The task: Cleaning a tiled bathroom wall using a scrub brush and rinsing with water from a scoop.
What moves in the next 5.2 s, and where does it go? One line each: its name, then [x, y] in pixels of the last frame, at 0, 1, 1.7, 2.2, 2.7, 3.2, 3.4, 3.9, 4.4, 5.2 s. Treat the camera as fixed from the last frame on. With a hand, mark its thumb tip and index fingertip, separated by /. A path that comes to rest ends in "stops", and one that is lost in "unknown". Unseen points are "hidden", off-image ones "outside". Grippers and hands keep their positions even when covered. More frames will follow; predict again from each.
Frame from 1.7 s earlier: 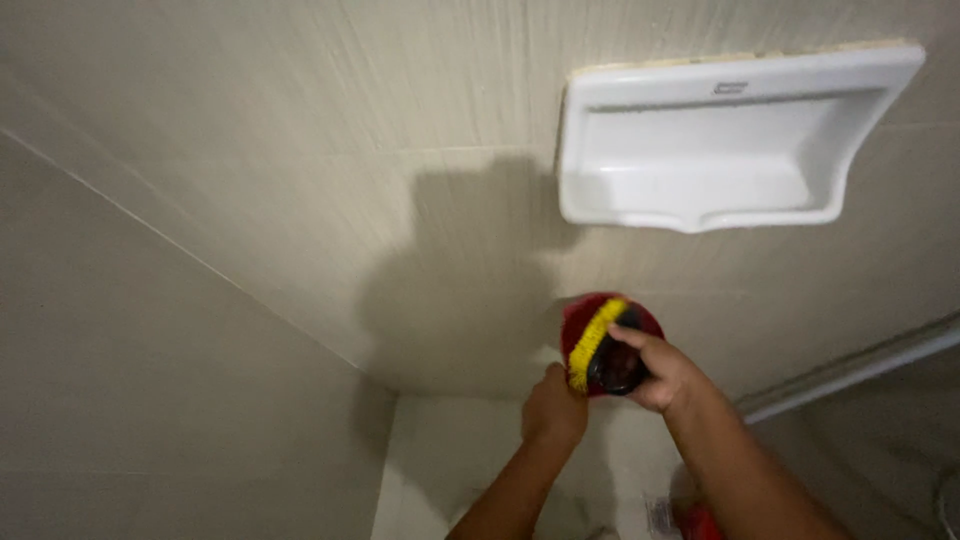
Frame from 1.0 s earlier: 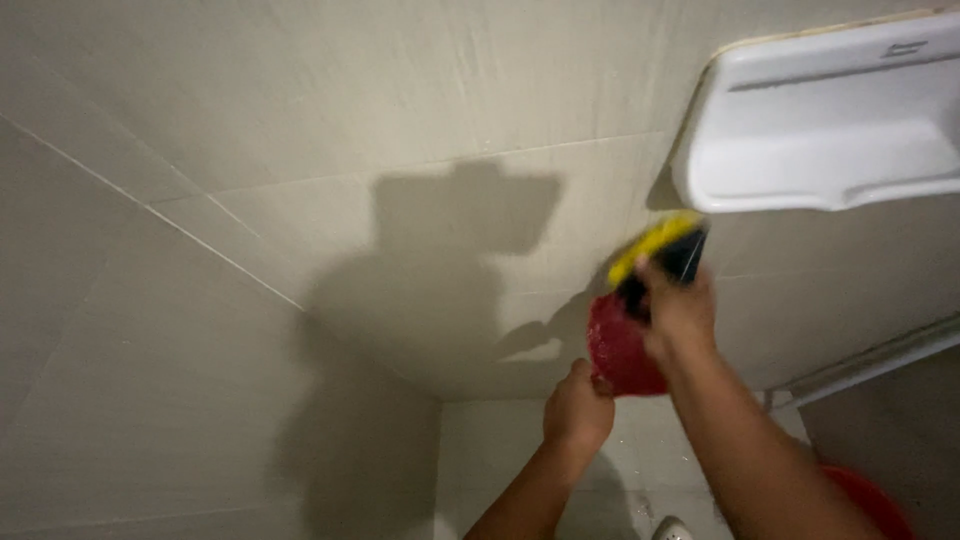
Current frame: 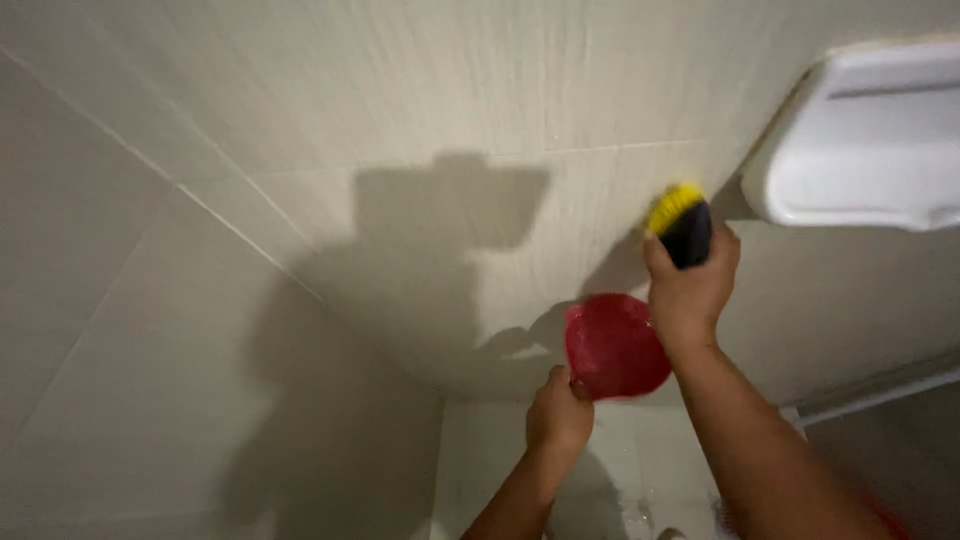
black scrub brush with yellow bristles: [681, 226] [644, 170] [633, 224] [650, 230] [601, 334] [595, 127] [579, 219] [594, 221] [575, 338] [589, 232]
red plastic water scoop: [617, 347] [613, 341] [600, 340] [607, 334] [621, 332] [586, 335] [576, 343] [573, 344] [592, 328] [573, 337]
left hand: [582, 376]/[576, 379] [579, 382]/[573, 379] [569, 377]/[565, 375] [569, 373]/[562, 372] [573, 386]/[564, 382] [553, 381]/[550, 378] [551, 381]/[545, 375] [550, 378]/[542, 374] [550, 381]/[524, 359] [541, 373]/[520, 351]
right hand: [651, 235]/[700, 213] [605, 198]/[644, 176] [604, 236]/[655, 204] [621, 241]/[671, 214] [583, 331]/[591, 336] [564, 160]/[620, 123] [561, 231]/[601, 198] [568, 232]/[619, 207] [561, 333]/[567, 339] [570, 244]/[611, 211]

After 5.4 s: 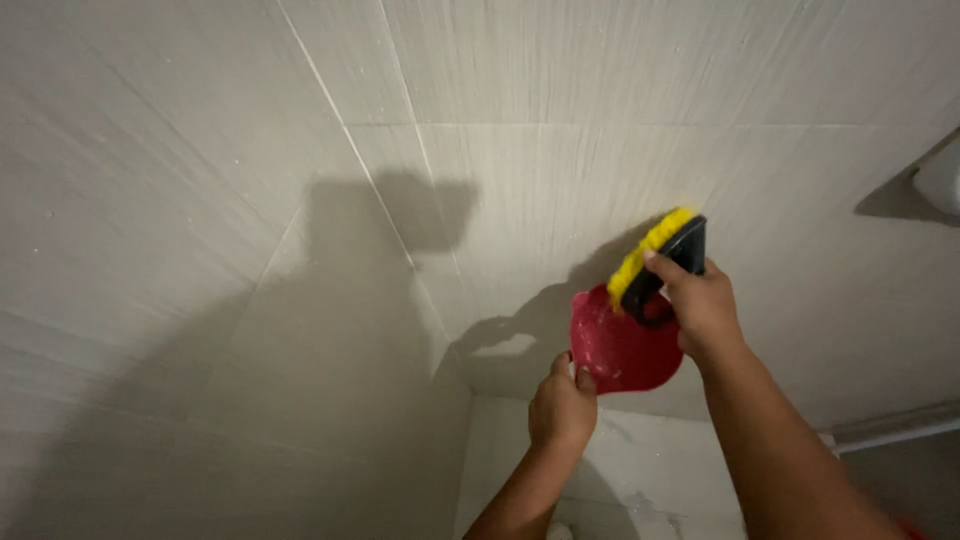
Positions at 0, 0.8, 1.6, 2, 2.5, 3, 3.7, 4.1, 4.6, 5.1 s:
black scrub brush with yellow bristles: [658, 260] [632, 333] [593, 362] [580, 346] [617, 143] [654, 140] [700, 204] [619, 301] [683, 203] [716, 200]
red plastic water scoop: [624, 342] [604, 375] [624, 352] [602, 332] [583, 333] [603, 336] [604, 337] [598, 342] [628, 336] [637, 337]
left hand: [585, 370]/[567, 354] [593, 404]/[597, 417] [587, 410]/[584, 424] [573, 398]/[564, 400] [561, 370]/[562, 380] [572, 373]/[571, 376] [574, 375]/[571, 378] [581, 371]/[574, 377] [601, 372]/[593, 379] [600, 373]/[591, 375]
right hand: [652, 252]/[661, 254] [618, 354]/[640, 328] [581, 367]/[600, 350] [570, 360]/[582, 346] [583, 189]/[636, 151] [614, 182]/[681, 137] [653, 215]/[726, 188] [598, 309]/[625, 298] [649, 223]/[689, 207] [683, 211]/[737, 191]

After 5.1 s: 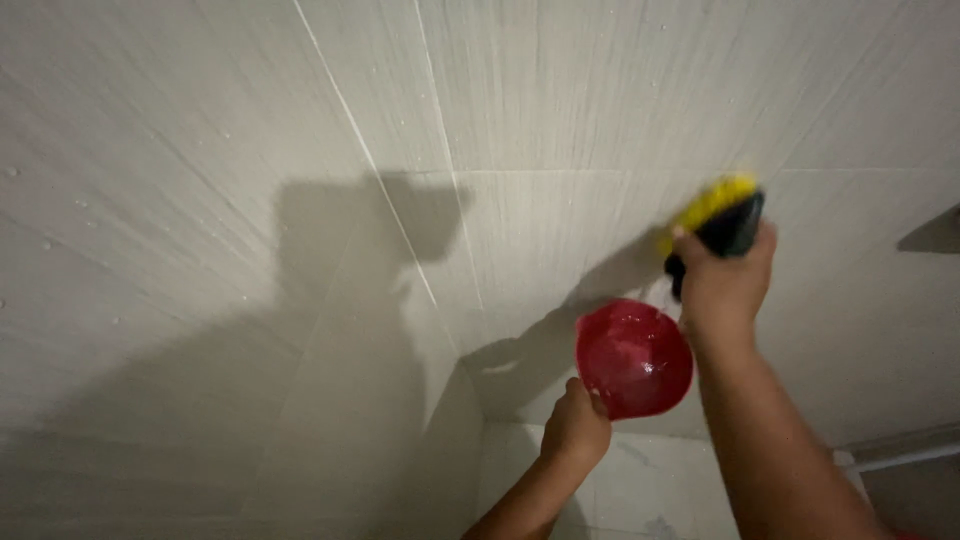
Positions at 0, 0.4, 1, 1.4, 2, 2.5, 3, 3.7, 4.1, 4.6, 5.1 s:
black scrub brush with yellow bristles: [714, 225] [675, 282] [584, 359] [585, 207] [608, 246] [551, 346] [536, 242] [550, 340] [543, 394] [561, 435] [580, 488]
red plastic water scoop: [634, 359] [621, 356] [613, 345] [568, 362] [557, 365] [571, 347] [551, 376] [539, 397] [530, 430] [556, 449] [574, 514]
left hand: [598, 395]/[589, 396] [592, 396]/[582, 397] [584, 415]/[561, 402] [555, 412]/[540, 405] [547, 412]/[534, 409] [551, 417]/[536, 411] [549, 419]/[537, 416] [540, 436]/[522, 435] [530, 458]/[520, 464] [552, 489]/[549, 502] outside
right hand: [681, 236]/[735, 216] [654, 292]/[699, 273] [577, 349]/[581, 355] [560, 243]/[605, 202] [586, 269]/[631, 230] [543, 364]/[565, 344] [527, 273]/[547, 241] [537, 347]/[560, 313] [539, 402]/[553, 371] [560, 433]/[569, 414] [582, 483]/[579, 459]

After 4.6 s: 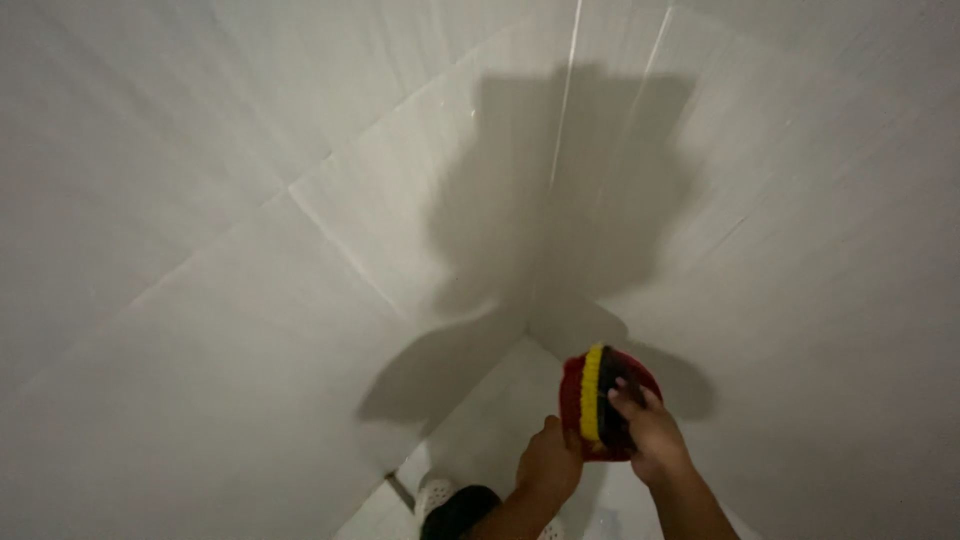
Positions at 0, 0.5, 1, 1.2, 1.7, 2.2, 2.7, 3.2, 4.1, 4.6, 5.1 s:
black scrub brush with yellow bristles: [609, 396] [598, 450] [570, 479] [560, 478] [556, 471] [549, 473] [636, 452] [606, 380] [689, 243] [713, 256] [595, 353]
red plastic water scoop: [597, 405] [582, 465] [590, 473] [580, 470] [570, 467] [567, 470] [675, 455] [625, 363] [640, 370] [623, 342] [617, 345]
left hand: [576, 432]/[565, 442] [566, 490]/[556, 499] [545, 518]/[534, 524] [534, 523]/[522, 525] [522, 510]/[513, 519] [531, 509]/[521, 526] [636, 490]/[617, 475] [592, 414]/[575, 398] [600, 396]/[599, 386] [593, 375]/[587, 373] [573, 399]/[561, 380]
right hand: [610, 392]/[625, 386] [604, 446]/[609, 429] [560, 492]/[575, 464] [544, 482]/[566, 465] [544, 481]/[559, 465] [539, 481]/[564, 465] [623, 453]/[628, 446] [595, 367]/[603, 384] [719, 253]/[709, 222] [726, 279]/[732, 241] [579, 353]/[592, 348]

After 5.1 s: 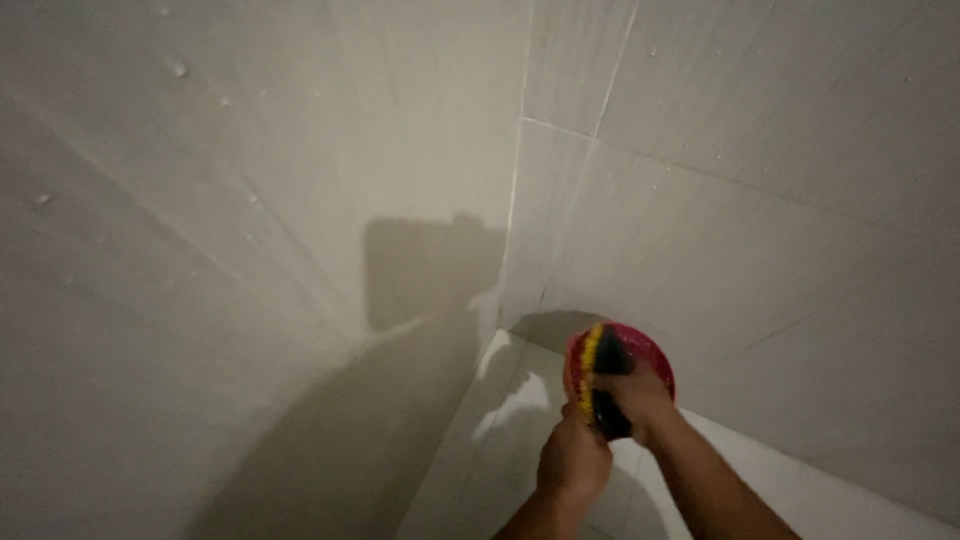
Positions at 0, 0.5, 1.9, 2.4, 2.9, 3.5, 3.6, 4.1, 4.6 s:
black scrub brush with yellow bristles: [605, 375] [686, 270] [592, 381] [592, 399] [621, 171] [642, 229] [629, 282] [585, 389] [597, 304]
red plastic water scoop: [630, 368] [633, 377] [597, 392] [613, 376] [581, 361] [589, 385] [593, 378] [593, 355] [582, 374]
left hand: [595, 437]/[576, 414] [605, 425]/[593, 411] [578, 441]/[558, 419] [591, 447]/[570, 423] [568, 412]/[549, 401] [566, 438]/[545, 408] [574, 427]/[555, 401] [575, 436]/[549, 401] [569, 422]/[548, 406]
right hand: [590, 380]/[599, 368] [687, 289]/[699, 294] [585, 367]/[591, 368] [584, 368]/[582, 378] [637, 196]/[645, 169] [653, 242]/[646, 222] [643, 293]/[624, 265] [573, 376]/[582, 362] [596, 298]/[608, 285]

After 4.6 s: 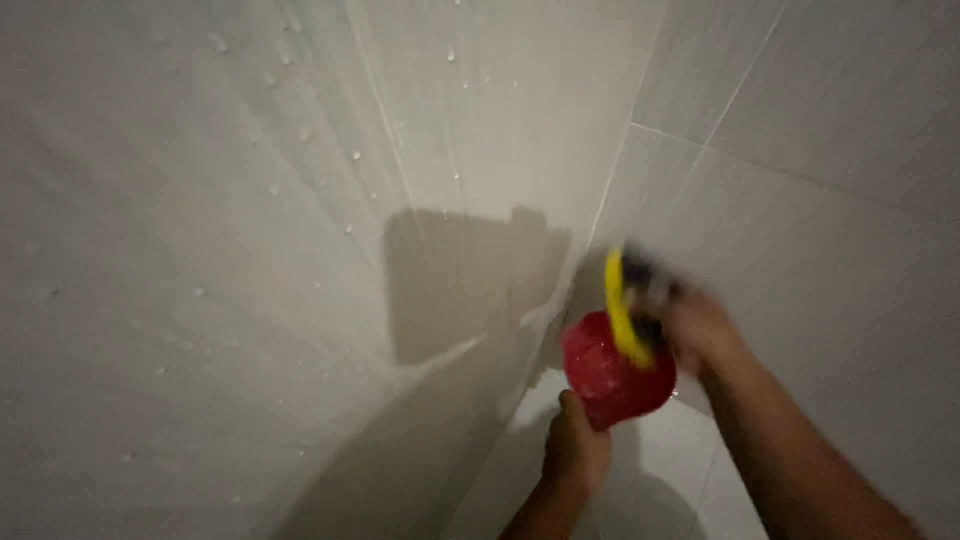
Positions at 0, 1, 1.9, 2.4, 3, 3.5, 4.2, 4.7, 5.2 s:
black scrub brush with yellow bristles: [634, 303] [717, 179] [565, 418] [617, 437] [912, 274] [889, 343] [707, 416] [683, 483] [828, 424]
red plastic water scoop: [617, 374] [617, 399] [590, 417] [654, 432] [716, 473] [686, 466] [674, 488] [729, 498] [698, 488]
left hand: [602, 421]/[581, 404] [584, 439]/[570, 421] [549, 480]/[535, 460] [591, 491]/[584, 465] [650, 494]/[644, 487] [635, 490]/[624, 492] [634, 513]/[620, 502] outside/[644, 513] [662, 514]/[649, 514]
right hand: [633, 297]/[646, 285] [698, 229]/[752, 189] [553, 421]/[563, 419] [617, 428]/[620, 439] [858, 322]/[950, 266] [894, 398]/[938, 350] [702, 446]/[729, 412] [689, 464]/[686, 473] [843, 421]/[868, 426]

